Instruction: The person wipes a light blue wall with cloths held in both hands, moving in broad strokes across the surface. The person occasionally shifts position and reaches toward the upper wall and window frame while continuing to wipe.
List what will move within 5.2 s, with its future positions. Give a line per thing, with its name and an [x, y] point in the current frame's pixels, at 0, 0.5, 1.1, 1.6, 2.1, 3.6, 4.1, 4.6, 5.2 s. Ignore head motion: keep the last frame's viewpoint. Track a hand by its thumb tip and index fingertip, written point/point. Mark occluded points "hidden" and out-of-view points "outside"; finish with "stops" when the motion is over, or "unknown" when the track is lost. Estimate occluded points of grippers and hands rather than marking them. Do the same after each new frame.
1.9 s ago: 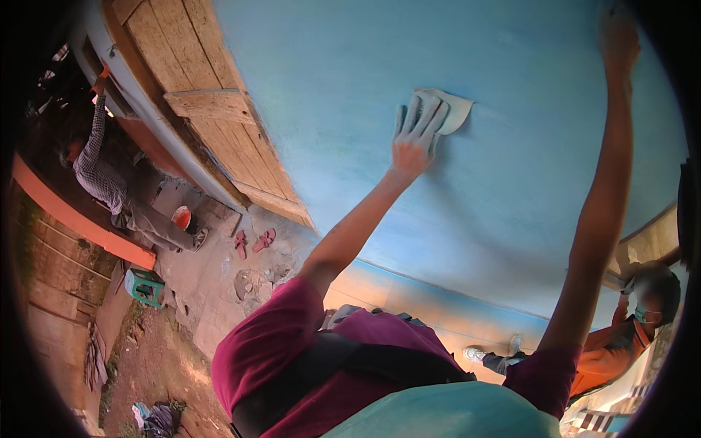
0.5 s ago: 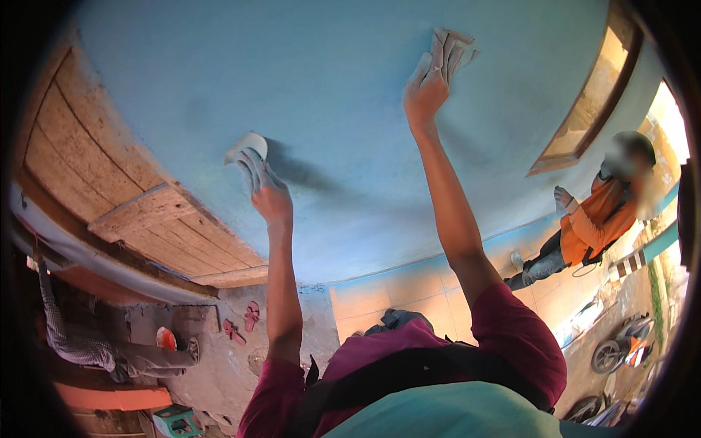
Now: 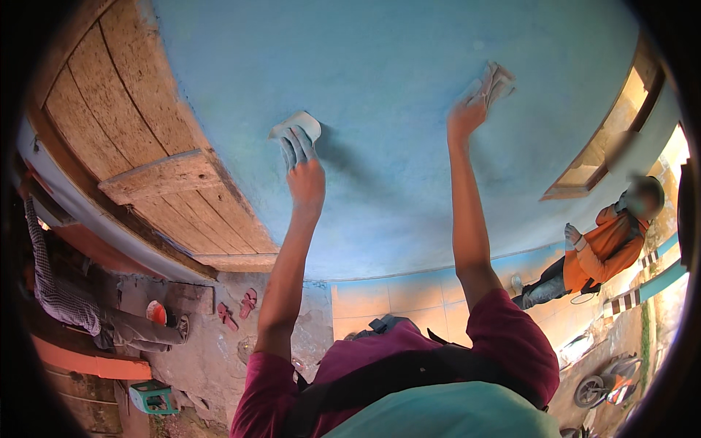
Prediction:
crumpled gray sanding sheet: [496, 82] [489, 93] [477, 106] [427, 131] [387, 136] [505, 105] [502, 119] [449, 131] [467, 127]
right hand: [474, 83]/[487, 69] [469, 96]/[478, 77] [458, 112]/[464, 92] [420, 148]/[414, 133] [384, 154]/[373, 141] [476, 101]/[492, 89] [479, 117]/[493, 104] [438, 147]/[437, 127] [454, 138]/[454, 122]

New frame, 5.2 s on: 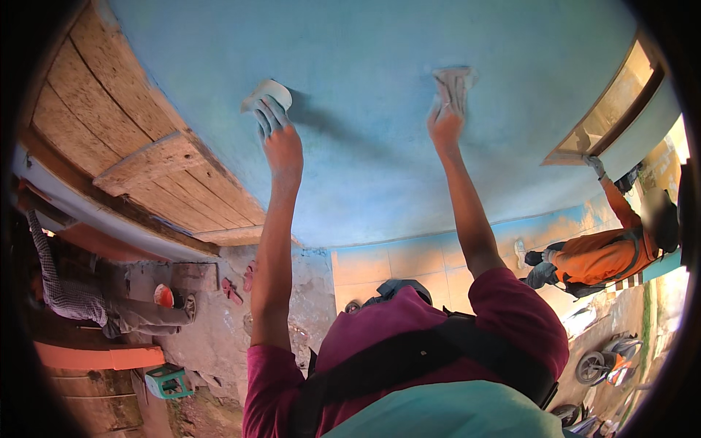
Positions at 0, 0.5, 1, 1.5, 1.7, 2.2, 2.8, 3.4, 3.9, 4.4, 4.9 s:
crumpled gray sanding sheet: [453, 83] [441, 86] [428, 79] [511, 52] [441, 36] outside outside outside outside outside outside
left hand: [279, 121]/[265, 99] [285, 124]/[275, 111] [280, 123]/[276, 122] [283, 123]/[264, 110] [283, 126]/[269, 116] [284, 112]/[277, 106] [284, 122]/[282, 121] [282, 120]/[280, 123] [288, 112]/[280, 101] [292, 119]/[272, 100] [294, 121]/[275, 99]
right hand: [439, 96]/[438, 78] [424, 102]/[422, 84] [408, 102]/[405, 80] [479, 53]/[492, 34] [418, 56]/[415, 29] outside outside outside outside outside outside

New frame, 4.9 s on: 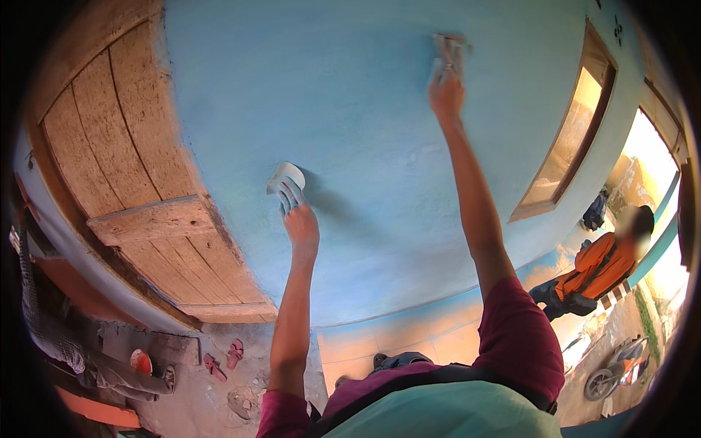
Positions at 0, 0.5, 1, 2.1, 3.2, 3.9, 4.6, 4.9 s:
flat pale sanding sheet: [286, 178] [283, 181] [250, 191] [231, 219] [278, 228] [286, 237] [306, 187] [360, 180]
crumpled gray sanding sheet: [451, 50] [343, 104] [465, 166] [467, 169] [469, 169] [468, 171] [447, 185] [451, 202]
left hand: [298, 203]/[283, 181] [293, 206]/[281, 182] [272, 211]/[251, 193] [256, 227]/[250, 223] [300, 232]/[285, 225] [298, 237]/[290, 234] [318, 206]/[310, 186] [371, 195]/[364, 176]
right hand: [439, 62]/[439, 40] [345, 126]/[334, 105] [457, 181]/[459, 167] [456, 183]/[459, 169] [457, 182]/[462, 166] [455, 180]/[461, 166] [437, 195]/[438, 181] [436, 214]/[441, 199]

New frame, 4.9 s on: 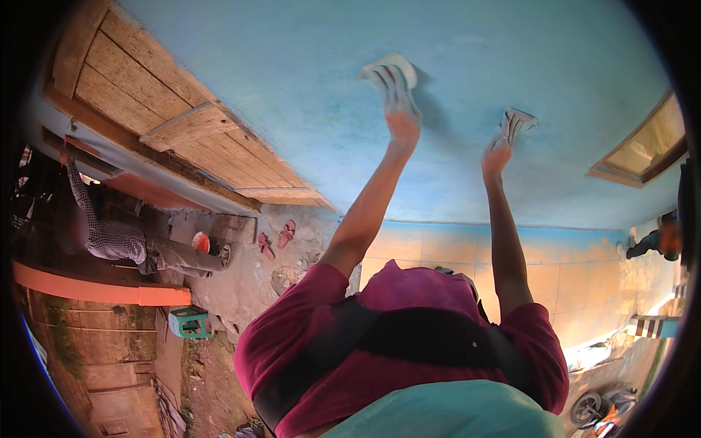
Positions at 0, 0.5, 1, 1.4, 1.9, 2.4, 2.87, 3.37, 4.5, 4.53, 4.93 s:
flat pale sanding sheet: [391, 72] [350, 88] [355, 93] [354, 94] [397, 74] [471, 50] [563, 21] outside hidden hidden hidden
crumpled gray sanding sheet: [518, 123] [543, 89] [598, 116] [575, 106] [555, 61] [576, 34] [604, 86] [623, 109] stops
left hand: [406, 91]/[393, 68] [371, 102]/[352, 88] [378, 102]/[356, 93] [377, 110]/[356, 96] [415, 92]/[396, 73] [480, 82]/[477, 53] [558, 40]/[561, 18] outside unknown
right hand: [497, 131]/[506, 115] [518, 98]/[528, 81] [578, 109]/[592, 103] [560, 112]/[564, 96] [545, 82]/[543, 62] [568, 56]/[566, 34] [595, 97]/[598, 80] [610, 111]/[619, 96] stops

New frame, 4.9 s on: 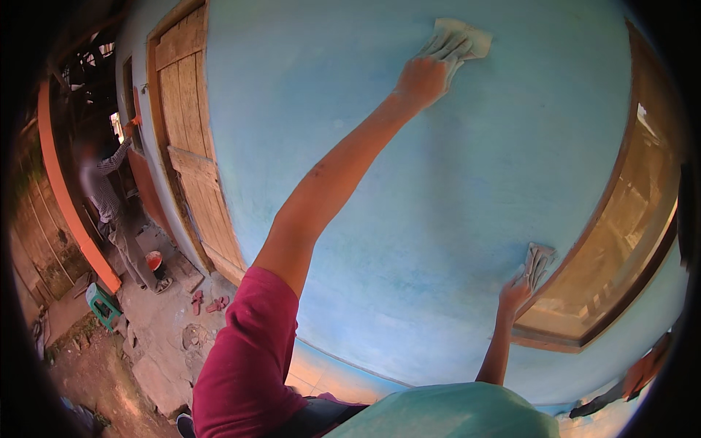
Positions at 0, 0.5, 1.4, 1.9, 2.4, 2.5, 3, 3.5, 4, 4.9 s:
flat pale sanding sheet: [461, 41] [435, 21] [431, 28] [508, 57] [350, 39] [341, 52] [337, 58] [336, 61] [335, 63] outside
crumpled gray sanding sheet: [539, 261] [539, 261] [540, 260] [537, 258] [589, 167] [566, 112] [612, 96] [526, 85] [516, 37] [546, 16]
left hand: [449, 59]/[457, 43] [440, 42]/[438, 22] [437, 49]/[441, 33] [508, 76]/[511, 57] [360, 63]/[358, 47] [353, 75]/[352, 58] [347, 81]/[346, 61] [346, 83]/[343, 64] [350, 85]/[347, 64] [341, 9]/outside
right hand: [523, 270]/[531, 253] [522, 268]/[531, 252] [525, 271]/[533, 255] [521, 271]/[530, 251] [567, 170]/[578, 151] [548, 124]/[554, 100] [598, 102]/[601, 85] [528, 110]/[520, 90] [522, 63]/[515, 42] [541, 34]/[545, 24]

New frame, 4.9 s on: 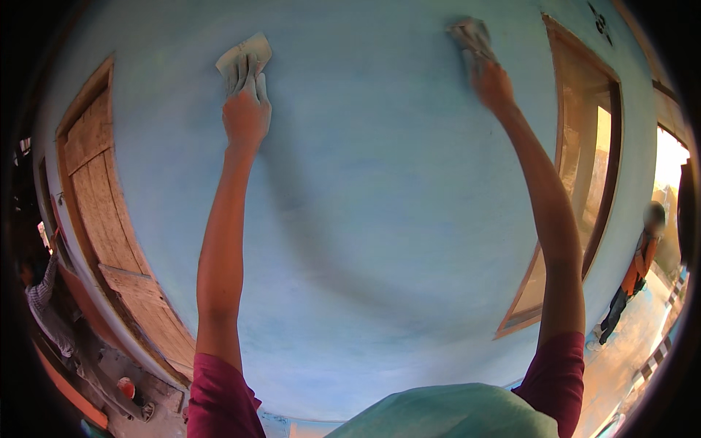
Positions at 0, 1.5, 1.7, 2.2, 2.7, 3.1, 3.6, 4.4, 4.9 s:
flat pale sanding sheet: [243, 57] [238, 57] [238, 59] [242, 66] [302, 52] [299, 73] [310, 90] stops
crumpled gray sanding sheet: [469, 36] [548, 49] [536, 30] [516, 26] outside [551, 38] outside outside outside
left hand: [261, 75]/[253, 56] [246, 80]/[242, 65] [254, 79]/[248, 64] [249, 86]/[244, 70] [311, 74]/[307, 55] [311, 97]/[307, 76] [319, 114]/[314, 89] [315, 119]/[310, 94] [311, 119]/[309, 96]
right hand: [467, 57]/[467, 44] [538, 51]/[538, 39] [528, 28]/[529, 25] [509, 36]/[509, 24] [410, 7]/outside [535, 31]/[540, 28] [316, 2]/outside outside outside

